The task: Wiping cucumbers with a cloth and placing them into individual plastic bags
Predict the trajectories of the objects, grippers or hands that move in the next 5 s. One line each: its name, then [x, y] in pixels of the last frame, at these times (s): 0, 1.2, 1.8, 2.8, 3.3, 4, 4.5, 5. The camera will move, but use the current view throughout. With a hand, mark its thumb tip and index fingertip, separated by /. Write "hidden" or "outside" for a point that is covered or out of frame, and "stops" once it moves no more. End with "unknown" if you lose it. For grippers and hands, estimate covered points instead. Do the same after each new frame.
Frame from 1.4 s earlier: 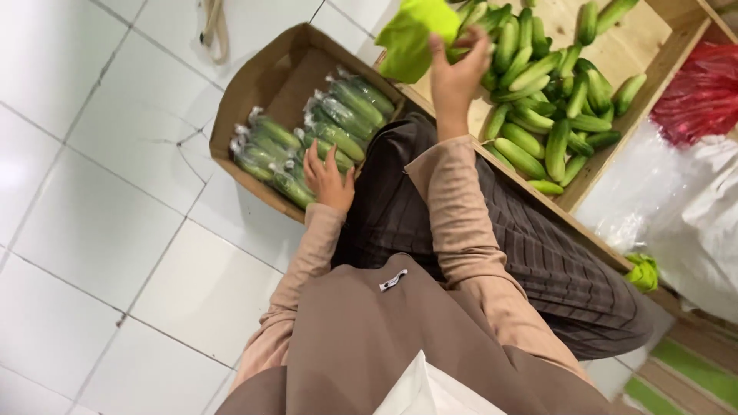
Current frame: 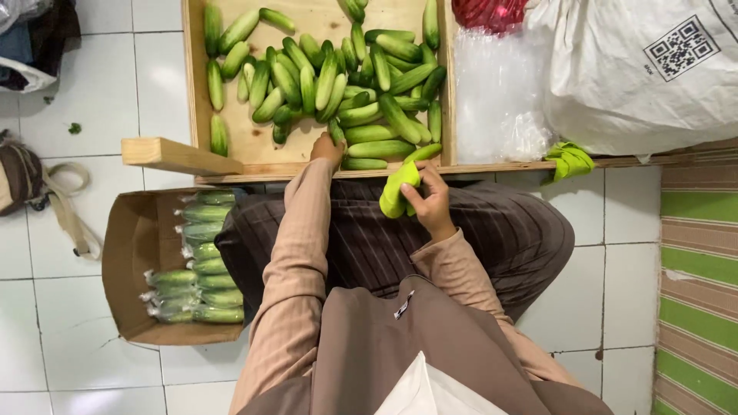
lime green wiping cloth: [399, 189] [370, 194] [390, 202] [390, 190] [354, 187] [388, 186] [366, 192] [362, 194]
small green cucumber: [337, 134] [363, 190] [366, 196] [343, 190] [347, 193] [354, 198] hidden hidden
left hand: [345, 141]/[331, 137] [356, 182]/[372, 178] [370, 198]/[373, 182] [330, 181]/[350, 175] [332, 174]/[363, 185] [340, 177]/[367, 171] [341, 171]/[354, 170] [357, 173]/[367, 184]
right hand: [403, 183]/[408, 186] [362, 191]/[371, 163] [388, 153]/[384, 169] [399, 164]/[386, 164] [351, 189]/[379, 166] [399, 168]/[390, 162] [364, 179]/[366, 179] [365, 184]/[366, 176]

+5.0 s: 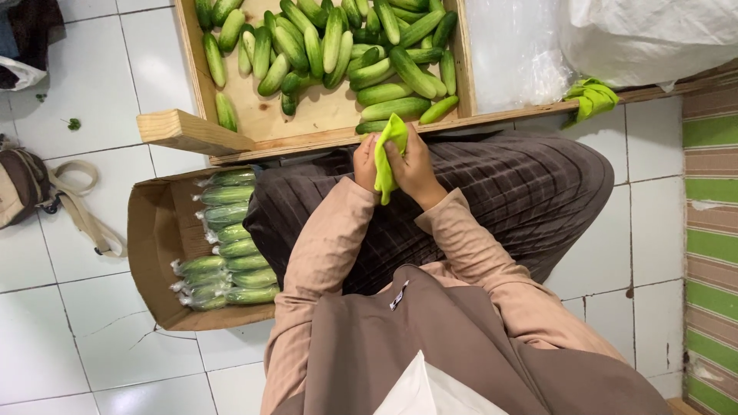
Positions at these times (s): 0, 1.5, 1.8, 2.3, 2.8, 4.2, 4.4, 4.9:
lime green wiping cloth: [389, 153] [395, 159] [390, 166] [387, 172] [399, 160] [403, 147] [393, 156] [393, 161]
small green cucumber: hidden [375, 137] [377, 137] [363, 133] [380, 137] [393, 138] [392, 136] [388, 132]
left hand: [378, 134]/[388, 145] [375, 129]/[385, 116] [360, 138]/[387, 123] [366, 135]/[360, 115] [372, 136]/[386, 119] [388, 144]/[393, 131] [381, 145]/[394, 123] [378, 143]/[379, 103]
right hand: [392, 142]/[391, 134] [393, 135]/[382, 148] [388, 138]/[373, 143] [381, 147]/[369, 142] [399, 138]/[383, 145] [415, 127]/[399, 132] [401, 136]/[385, 130] [386, 145]/[381, 125]

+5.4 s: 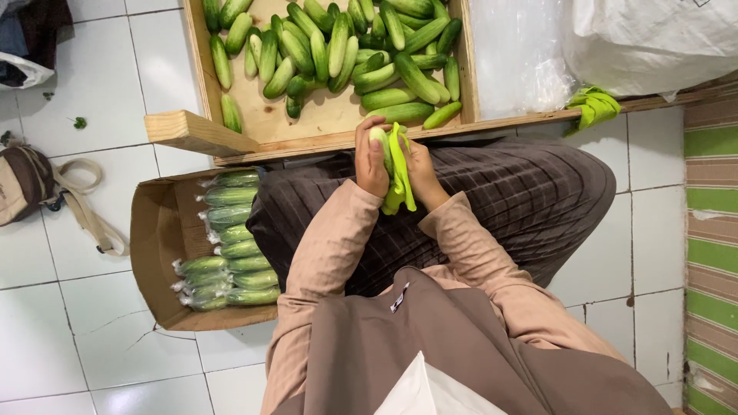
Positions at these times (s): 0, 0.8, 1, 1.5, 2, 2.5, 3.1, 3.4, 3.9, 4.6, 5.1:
lime green wiping cloth: [399, 169] [397, 176] [396, 175] [389, 183] [383, 151] [315, 168] [220, 142] [202, 126] [173, 127] stops
small green cucumber: [379, 145] [387, 141] [383, 137] [364, 135] [350, 160] [265, 208] [202, 200] [193, 170] [279, 171] [480, 133] [492, 115]
left hand: [373, 143]/[389, 125] [383, 137]/[396, 134] [377, 134]/[391, 129] [359, 131]/[368, 124] [380, 161]/[354, 151] [281, 190]/[264, 195] [209, 183]/[202, 181] [202, 159]/[186, 150] [279, 158]/[272, 157] [455, 101]/[458, 95] [488, 95]/[490, 71]
right hand: [396, 135]/[388, 154] [399, 139]/[381, 151] [396, 140]/[376, 150] [380, 147]/[378, 170] [389, 155]/[377, 132] [327, 180]/[328, 172] [183, 112]/[179, 107] [165, 81]/[160, 67] [279, 150]/[281, 159] [479, 135]/[473, 131] [495, 113]/[484, 111]

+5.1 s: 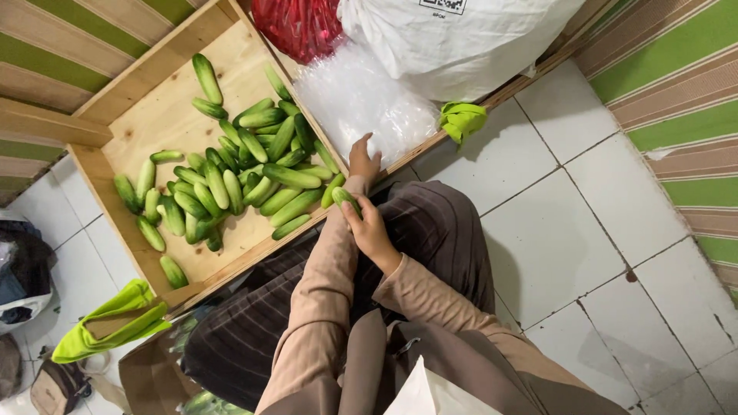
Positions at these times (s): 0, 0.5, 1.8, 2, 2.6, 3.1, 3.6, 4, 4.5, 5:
small green cucumber: [346, 202] [345, 203] [322, 245] [293, 269] [213, 336] [198, 330] [191, 343] [227, 292] [239, 290] [242, 298]
small clear plastic bag: hidden hidden [293, 261] [268, 279] [226, 291] [226, 294] [218, 296] [225, 294] [241, 287] [252, 278]
left hand: [380, 151]/[370, 130] [374, 149]/[353, 135] [288, 276]/[271, 234] [270, 268]/[277, 267] [227, 285]/[221, 287] [234, 302]/[215, 297] [235, 307]/[210, 297] [263, 287]/[242, 273] [273, 274]/[258, 264] [296, 269]/[295, 271]
right hand: [343, 202]/[340, 199] [344, 204]/[342, 200] [304, 253]/[314, 234] [276, 279]/[281, 259] [214, 348]/[216, 329] [199, 341]/[201, 318] [192, 351]/[189, 328] [197, 318]/[191, 304] [222, 304]/[213, 298] [202, 301]/[206, 298]

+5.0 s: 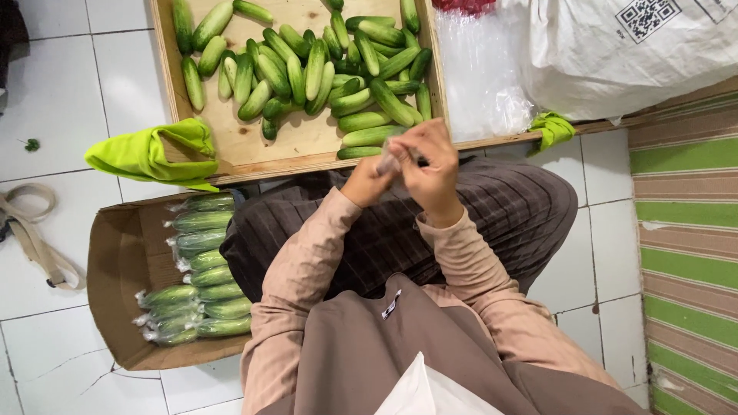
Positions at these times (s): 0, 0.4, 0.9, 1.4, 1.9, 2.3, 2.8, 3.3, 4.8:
small green cucumber: [371, 170] [365, 177] [356, 171] [351, 196] [371, 222] [364, 217] [358, 221] hidden [402, 180]
small clear plastic bag: [390, 156] [330, 140] [330, 139] [342, 158] [387, 195] [383, 179] [380, 199] [403, 181] [395, 175]
left hand: [399, 174]/[394, 176] [328, 122]/[331, 137] [322, 122]/[335, 132] [348, 131]/[343, 143] [403, 175]/[401, 183] [390, 158]/[388, 181] [402, 186]/[392, 199] [397, 181]/[390, 193] [376, 141]/[371, 142]
right hand: [391, 143]/[391, 143] [401, 151]/[371, 155] [357, 193]/[363, 189] [366, 192]/[367, 148] [397, 152]/[397, 154] [446, 112]/[434, 111] [414, 177]/[408, 180] [420, 184]/[417, 186] [379, 166]/[370, 162]

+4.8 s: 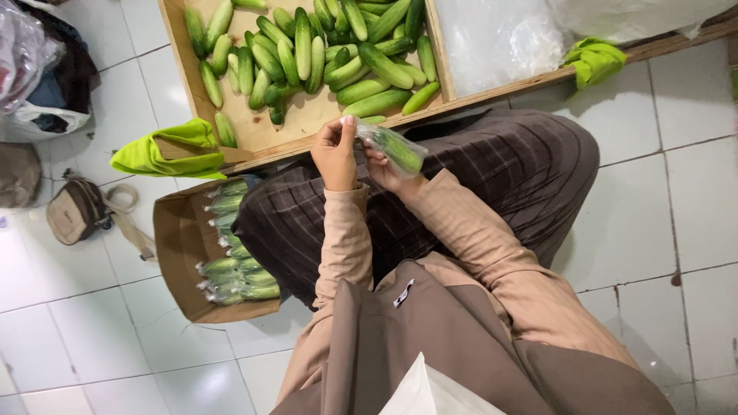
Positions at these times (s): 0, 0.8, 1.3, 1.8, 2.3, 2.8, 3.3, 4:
small green cucumber: [398, 151] [362, 127] [370, 125] hidden hidden hidden [374, 167] [369, 177]
small clear plastic bag: [390, 146] [358, 130] [363, 127] [362, 139] [357, 141] [359, 144] [371, 159] [366, 165]
left hand: [351, 116]/[350, 117] [339, 127]/[338, 129] [352, 132]/[347, 128] [368, 141]/[361, 135] [356, 142]/[355, 139] [365, 148]/[359, 140] [368, 152]/[367, 147] [359, 147]/[359, 140]
right hand: [382, 138]/[372, 135] [352, 148]/[354, 134] [358, 146]/[357, 141] [372, 137]/[372, 134] [365, 143]/[366, 142] [370, 143]/[370, 146] [372, 146]/[366, 139] [368, 152]/[368, 149]

